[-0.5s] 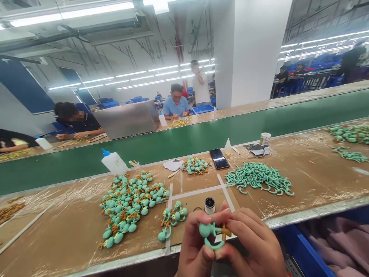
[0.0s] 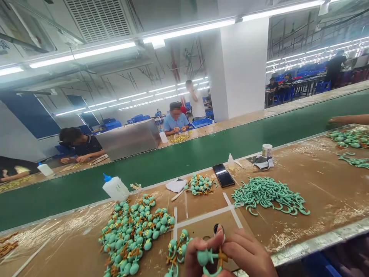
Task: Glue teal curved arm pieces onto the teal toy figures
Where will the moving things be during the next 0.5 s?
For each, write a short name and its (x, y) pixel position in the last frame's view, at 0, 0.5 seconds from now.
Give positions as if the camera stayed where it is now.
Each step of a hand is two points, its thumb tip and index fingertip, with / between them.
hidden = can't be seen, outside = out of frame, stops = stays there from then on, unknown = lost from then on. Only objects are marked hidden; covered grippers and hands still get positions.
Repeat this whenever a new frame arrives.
teal toy figure with curved arm piece: (209, 258) (205, 237)
right hand: outside/(221, 259) (213, 249)/(213, 236)

